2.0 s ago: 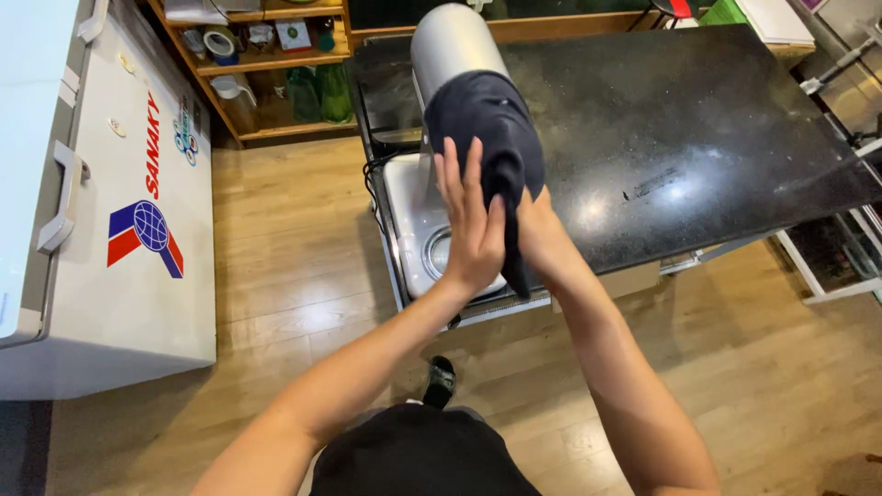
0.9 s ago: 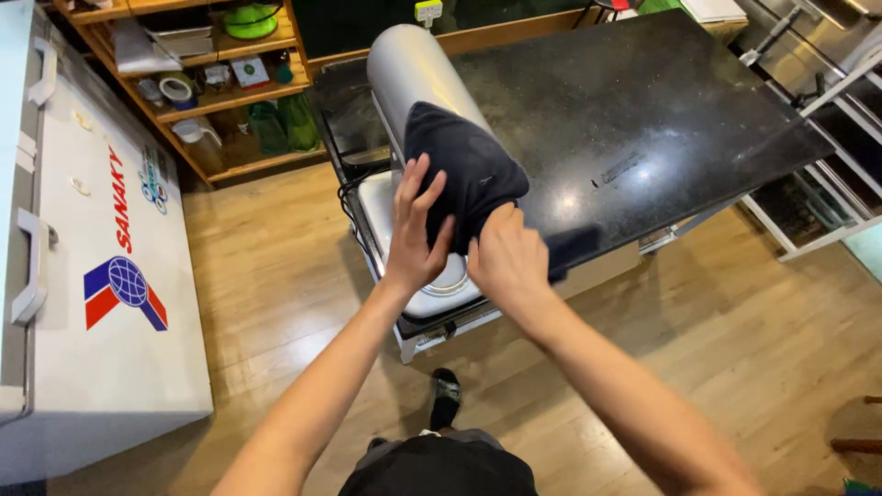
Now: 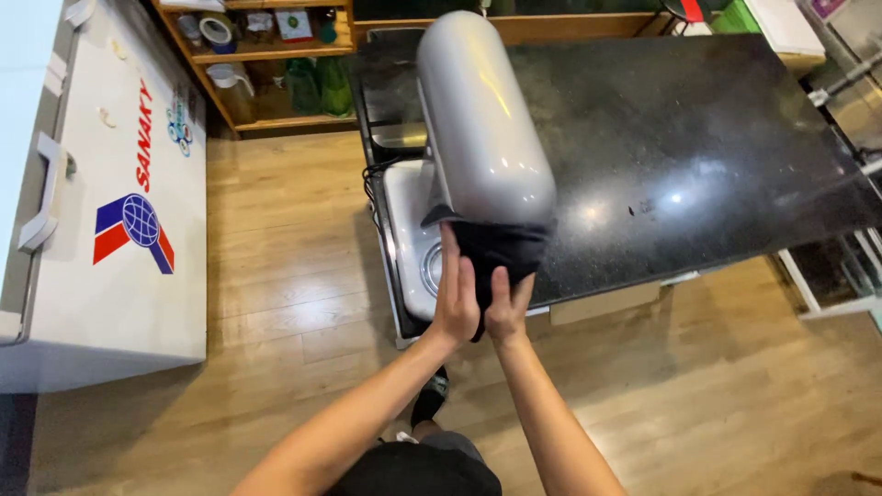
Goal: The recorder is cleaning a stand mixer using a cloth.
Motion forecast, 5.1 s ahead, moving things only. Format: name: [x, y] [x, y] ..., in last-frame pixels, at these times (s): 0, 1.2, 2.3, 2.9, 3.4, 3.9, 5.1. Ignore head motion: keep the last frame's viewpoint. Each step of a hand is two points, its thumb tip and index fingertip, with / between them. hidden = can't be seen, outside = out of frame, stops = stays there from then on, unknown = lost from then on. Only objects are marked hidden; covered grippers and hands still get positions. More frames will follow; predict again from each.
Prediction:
dark cleaning cloth: [496, 251] [557, 245] [536, 195] [526, 126] [505, 143] [501, 157] [554, 138]
left hand: [472, 268]/[451, 224] [498, 298]/[509, 259] [538, 262]/[507, 200] [514, 186]/[488, 129] [466, 189]/[460, 144] [455, 196]/[452, 159] [552, 93]/[549, 52]
right hand: [498, 271]/[520, 241] [555, 253]/[518, 221] [513, 212]/[504, 193] [483, 140]/[550, 110] [490, 141]/[557, 115] [482, 149]/[549, 122] [536, 129]/[543, 130]

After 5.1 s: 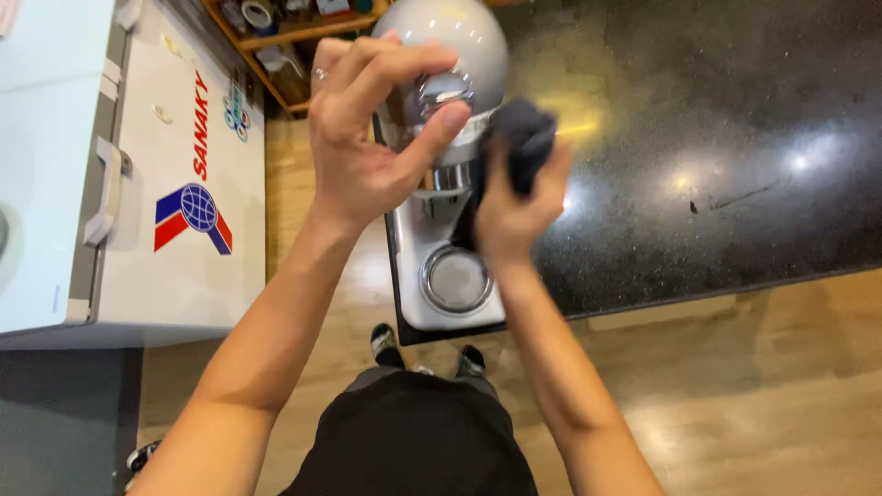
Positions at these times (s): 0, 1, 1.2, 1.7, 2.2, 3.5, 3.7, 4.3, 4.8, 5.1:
dark cleaning cloth: [518, 149] [482, 164] [499, 155] [503, 144] [514, 136] [505, 152] [511, 162] [463, 170] [413, 196] [434, 182]
left hand: [466, 109]/[445, 56] [452, 108]/[428, 69] [442, 106]/[415, 64] [445, 101]/[421, 56] [441, 110]/[425, 71] [381, 108]/[432, 49] [382, 112]/[430, 50] [360, 110]/[424, 48] [166, 167]/[258, 95] [192, 193]/[264, 171]
right hand: [493, 139]/[505, 138] [458, 173]/[471, 157] [471, 158]/[488, 142] [490, 136]/[490, 131] [496, 139]/[499, 132] [491, 141]/[504, 124] [503, 145]/[513, 130] [461, 178]/[479, 163] [427, 194]/[413, 144] [436, 193]/[450, 150]

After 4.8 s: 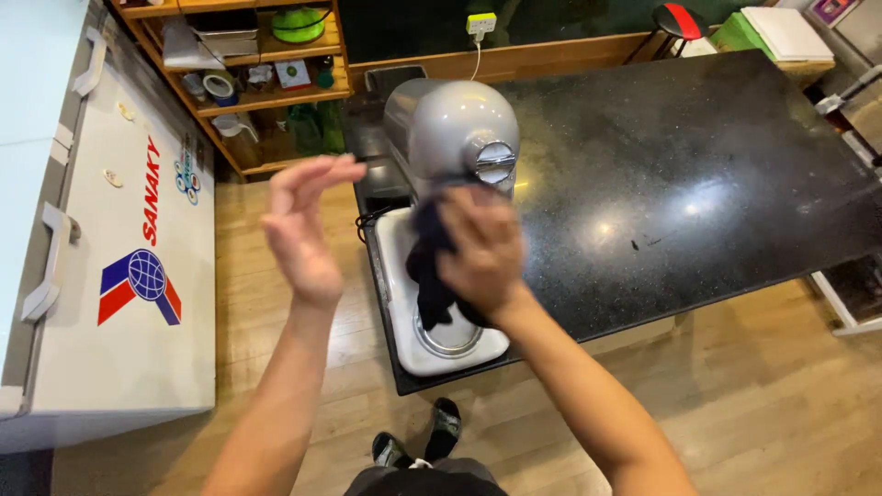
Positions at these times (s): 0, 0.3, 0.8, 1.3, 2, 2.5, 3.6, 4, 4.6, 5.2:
dark cleaning cloth: [438, 245] [459, 233] [479, 235] [537, 241] [482, 208] [478, 213] [485, 218] [497, 216] [504, 209] [503, 209]
left hand: [263, 225]/[328, 164] [241, 251]/[302, 229] [449, 271]/[439, 241] [482, 304]/[478, 291] [440, 191]/[422, 186] [427, 213]/[409, 210] [460, 211]/[442, 199] [443, 214]/[415, 213] [482, 196]/[432, 204] [484, 209]/[477, 201]
right hand: [447, 244]/[441, 202] [459, 241]/[476, 205] [470, 239]/[482, 201] [554, 254]/[596, 203] [463, 210]/[526, 146] [477, 222]/[528, 156] [510, 204]/[518, 180] [514, 202]/[513, 175] [500, 188]/[502, 158] [495, 167]/[495, 150]

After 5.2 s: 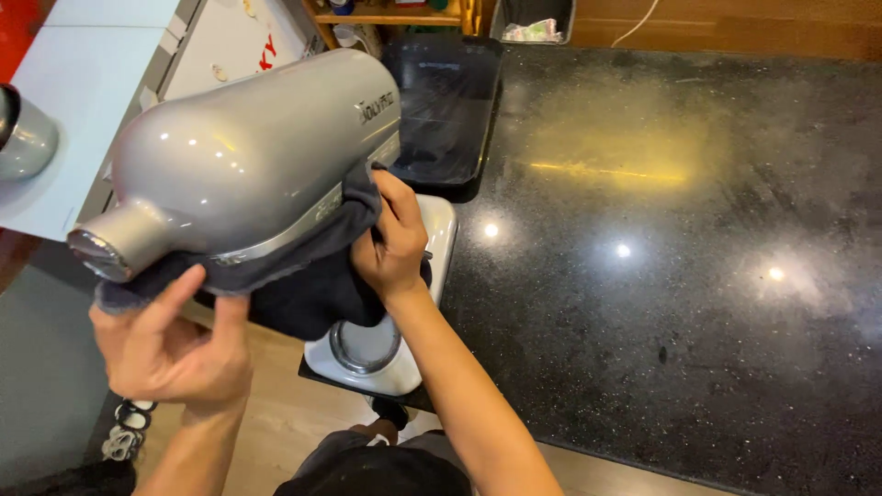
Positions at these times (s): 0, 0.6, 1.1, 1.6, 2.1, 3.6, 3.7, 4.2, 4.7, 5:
dark cleaning cloth: [296, 276] [309, 255] [282, 203] [288, 252] [278, 250] [284, 270] [298, 262] [217, 252] [258, 233] [243, 255]
left hand: [239, 274]/[193, 269] [314, 306]/[213, 254] [181, 276]/[170, 226] [257, 321]/[166, 267] [265, 297]/[145, 262] [199, 191]/[267, 170] [241, 175]/[292, 158] [148, 264]/[184, 193] [300, 139]/[319, 115] [241, 159]/[267, 117]
right hand: [357, 206]/[359, 184] [336, 238]/[347, 192] [269, 214]/[299, 131] [270, 251]/[332, 185] [325, 185]/[358, 135] [206, 306]/[246, 235] [207, 308]/[240, 238] [254, 268]/[300, 250] [217, 276]/[178, 264] [247, 289]/[300, 270]

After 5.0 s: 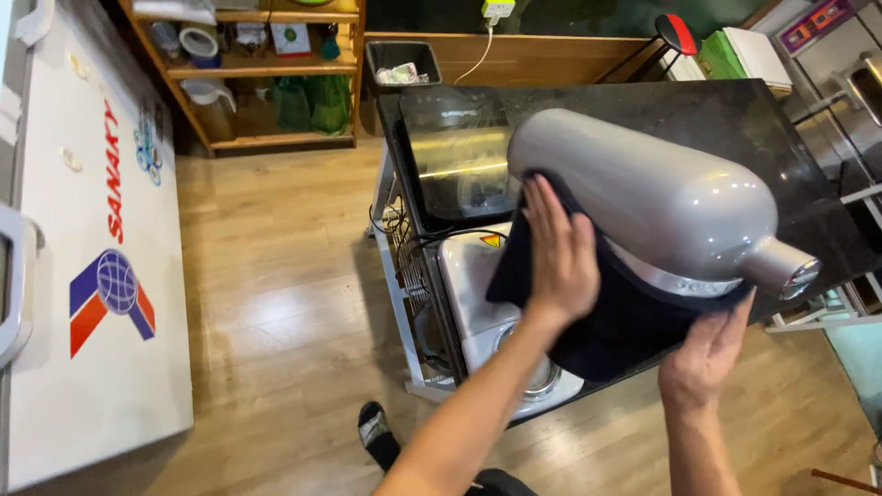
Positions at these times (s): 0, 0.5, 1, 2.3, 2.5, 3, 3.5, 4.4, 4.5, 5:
dark cleaning cloth: [613, 303] [583, 265] [604, 283] [567, 327] [602, 314] [610, 264] [547, 283] [556, 243] [559, 248] [580, 260]
left hand: [583, 219]/[539, 180] [543, 114]/[564, 98] [586, 125]/[611, 110] [548, 270]/[536, 230] [549, 267]/[551, 238] [511, 258]/[497, 245] [451, 281]/[434, 273] [452, 305]/[433, 288] [449, 283]/[429, 266] [482, 244]/[463, 221]
right hand: [712, 308]/[743, 273] [596, 324]/[652, 293] [612, 355]/[696, 344] [601, 348]/[638, 333] [630, 312]/[675, 302] [631, 242]/[702, 240] [589, 236]/[598, 228] [629, 198]/[641, 199] [632, 197]/[643, 199] [631, 210]/[645, 218]

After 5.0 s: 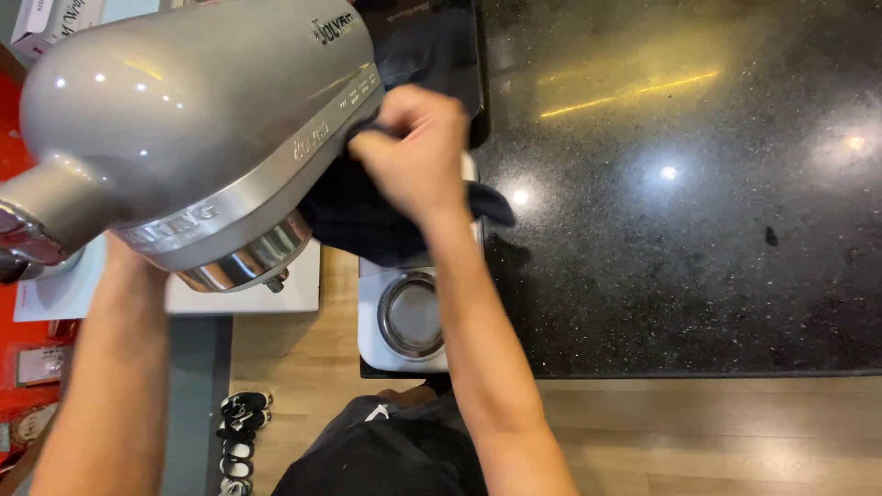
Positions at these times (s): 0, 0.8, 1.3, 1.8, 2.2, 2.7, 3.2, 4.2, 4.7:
dark cleaning cloth: [369, 207] [357, 219] [293, 300] [231, 300] [214, 318] [342, 264] [268, 338] [271, 312] [349, 274]
left hand: [192, 185]/[196, 161] [189, 220]/[168, 181] [187, 223]/[185, 209] [154, 250]/[152, 243] [121, 267]/[128, 257] [257, 216]/[265, 220] [190, 222]/[215, 225] [217, 200]/[231, 207] [249, 189]/[267, 195]
right hand: [371, 132]/[401, 144] [373, 157]/[404, 170] [310, 231]/[358, 242] [312, 241]/[338, 247] [285, 290]/[303, 299] [408, 199]/[414, 201] [288, 261]/[298, 285] [245, 246]/[246, 282] [425, 218]/[436, 219]

